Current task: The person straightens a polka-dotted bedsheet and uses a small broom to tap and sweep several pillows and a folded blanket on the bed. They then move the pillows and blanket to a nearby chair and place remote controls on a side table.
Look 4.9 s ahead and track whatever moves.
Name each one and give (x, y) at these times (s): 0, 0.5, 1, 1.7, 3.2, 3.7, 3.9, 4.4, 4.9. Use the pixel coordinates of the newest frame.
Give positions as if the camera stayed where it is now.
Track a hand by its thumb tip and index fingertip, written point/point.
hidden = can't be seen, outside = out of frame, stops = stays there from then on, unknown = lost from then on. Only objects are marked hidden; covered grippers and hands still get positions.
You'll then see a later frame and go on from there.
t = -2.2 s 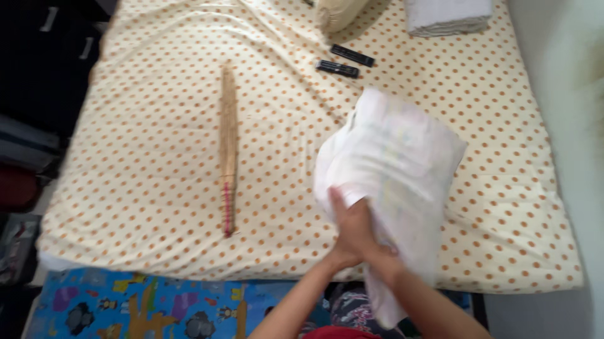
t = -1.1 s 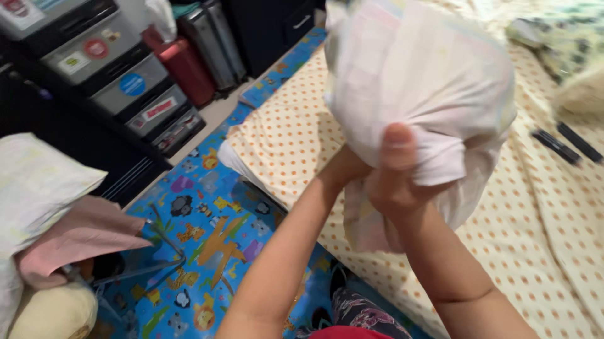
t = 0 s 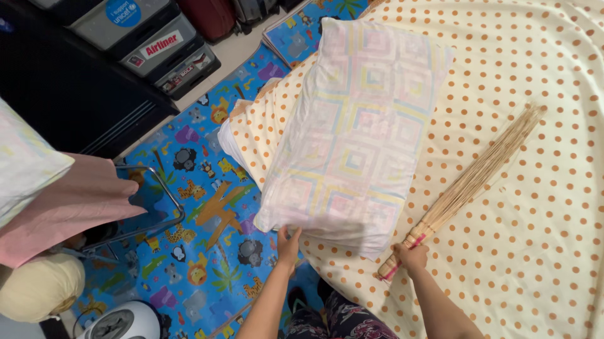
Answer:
white pillow with pastel square pattern: (357, 137) (362, 148) (362, 148) (362, 148) (362, 140) (435, 128) (430, 116) (375, 158) (365, 154)
small stick broom with pink-striped handle: (462, 190) (568, 151) (236, 243) (241, 275) (494, 239) (494, 239) (494, 239) (494, 239) (484, 205)
left hand: (299, 228)/(289, 224) (290, 240)/(284, 236) (267, 266)/(260, 265) (264, 284)/(263, 279) (295, 250)/(294, 248) (291, 247)/(290, 245) (292, 247)/(291, 245) (299, 253)/(297, 250) (332, 266)/(333, 237)
right hand: (397, 242)/(419, 247) (464, 173)/(477, 173) (319, 281)/(321, 276) (319, 301)/(322, 285) (383, 210)/(386, 209) (480, 99)/(487, 84) (374, 161)/(371, 152) (375, 241)/(377, 233) (426, 271)/(441, 273)

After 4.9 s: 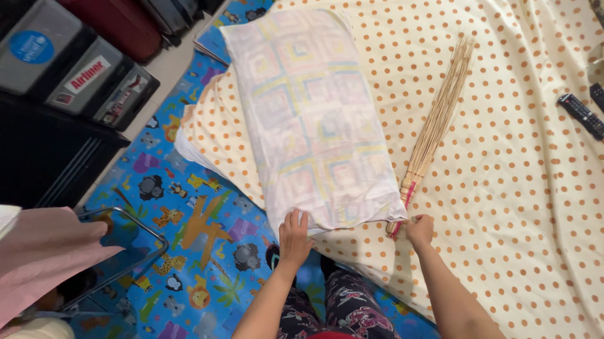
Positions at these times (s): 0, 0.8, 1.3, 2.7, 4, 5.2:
white pillow with pastel square pattern: (314, 121) (310, 131) (314, 143) (319, 136) (322, 117) (314, 108)
small stick broom with pink-striped handle: (431, 137) (437, 145) (545, 167) (261, 260) (323, 109) (410, 124)
left hand: (313, 240)/(306, 212) (272, 253)/(276, 248) (272, 267)/(275, 261) (262, 309)/(264, 301) (287, 225)/(276, 229) (272, 212)/(278, 214)
right hand: (404, 216)/(418, 214) (404, 213)/(403, 213) (455, 176)/(474, 176) (356, 277)/(356, 262) (347, 197)/(359, 178) (373, 167)/(367, 182)

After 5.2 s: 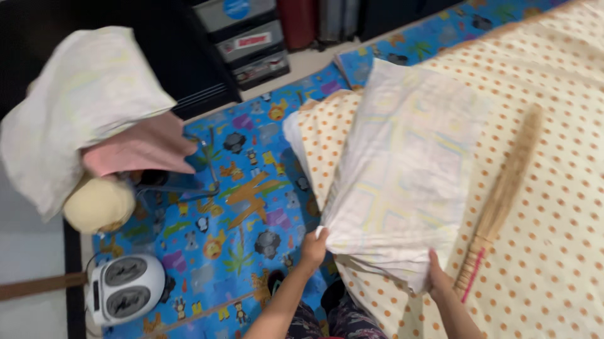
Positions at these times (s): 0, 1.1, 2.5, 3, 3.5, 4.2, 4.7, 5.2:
white pillow with pastel square pattern: (408, 169) (192, 235) (55, 161) outside (36, 48) (43, 51) (73, 47) (73, 47)
left hand: (326, 230)/(328, 235) (186, 231)/(203, 225) outside outside (41, 137)/(43, 136) (75, 129)/(62, 141) (137, 101)/(105, 87) (229, 145)/(223, 123)
right hand: (430, 246)/(416, 255) (225, 313)/(230, 301) (236, 125)/(237, 135) outside (128, 21)/(146, 15) (161, 54)/(172, 50) (217, 97)/(225, 96) (294, 178)/(298, 179)

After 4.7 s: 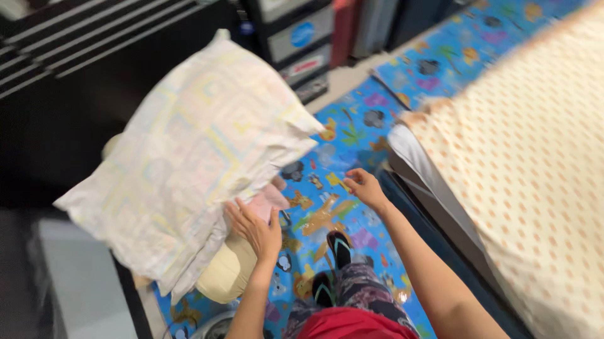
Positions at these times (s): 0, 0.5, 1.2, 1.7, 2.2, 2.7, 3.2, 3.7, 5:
left hand: (276, 209)/(236, 201) (375, 235)/(360, 210) (500, 314)/(496, 286) (540, 328)/(540, 303) (542, 243)/(542, 228) (577, 236)/(572, 223) outside outside outside
right hand: (346, 181)/(348, 176) (457, 260)/(456, 258) outside outside (585, 313)/(577, 312) outside/(603, 309) outside outside outside

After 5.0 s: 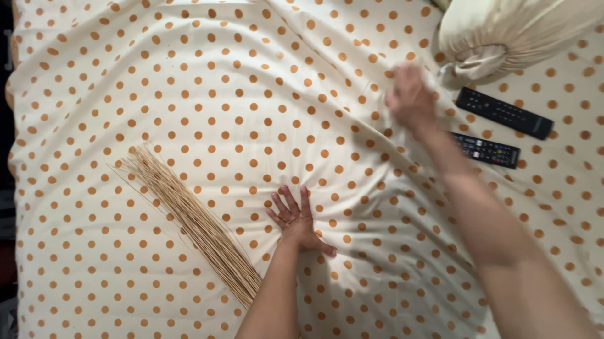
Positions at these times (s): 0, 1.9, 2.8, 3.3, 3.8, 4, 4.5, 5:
small stick broom with pink-striped handle: (212, 240) (212, 240) (212, 240) (212, 240) (148, 148) (375, 243) (295, 269) (191, 285)
green cartoon-print pillow: hidden (319, 71) outside outside outside outside outside outside
left hand: (334, 255)/(298, 187) (317, 251)/(281, 185) outside outside outside outside outside outside
right hand: (393, 93)/(394, 79) (388, 246)/(394, 237) outside outside/(288, 334) (307, 324)/(321, 309) (376, 338)/(398, 334) outside outside

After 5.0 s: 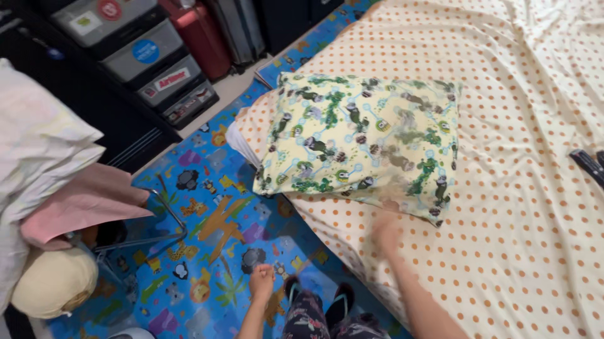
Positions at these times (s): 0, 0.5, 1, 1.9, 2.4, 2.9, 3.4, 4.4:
small stick broom with pink-striped handle: (401, 151) (358, 161) (363, 170) (291, 209) (409, 150) (511, 134) (484, 150) outside
green cartoon-print pillow: (361, 141) (361, 141) (361, 141) (361, 141) (361, 141) (378, 129) (375, 129) (417, 146)
left hand: (274, 265)/(272, 266) (265, 278)/(264, 277) (255, 307)/(254, 305) (255, 305)/(254, 303) (275, 253)/(271, 252) (293, 206)/(265, 194) (279, 197)/(274, 200) (271, 94)/(278, 97)
right hand: (370, 227)/(383, 217) (407, 253)/(411, 247) (348, 264)/(363, 246) (329, 267)/(334, 249) (400, 246)/(408, 244) (457, 202)/(470, 200) (439, 205)/(450, 204) (581, 60)/(603, 48)

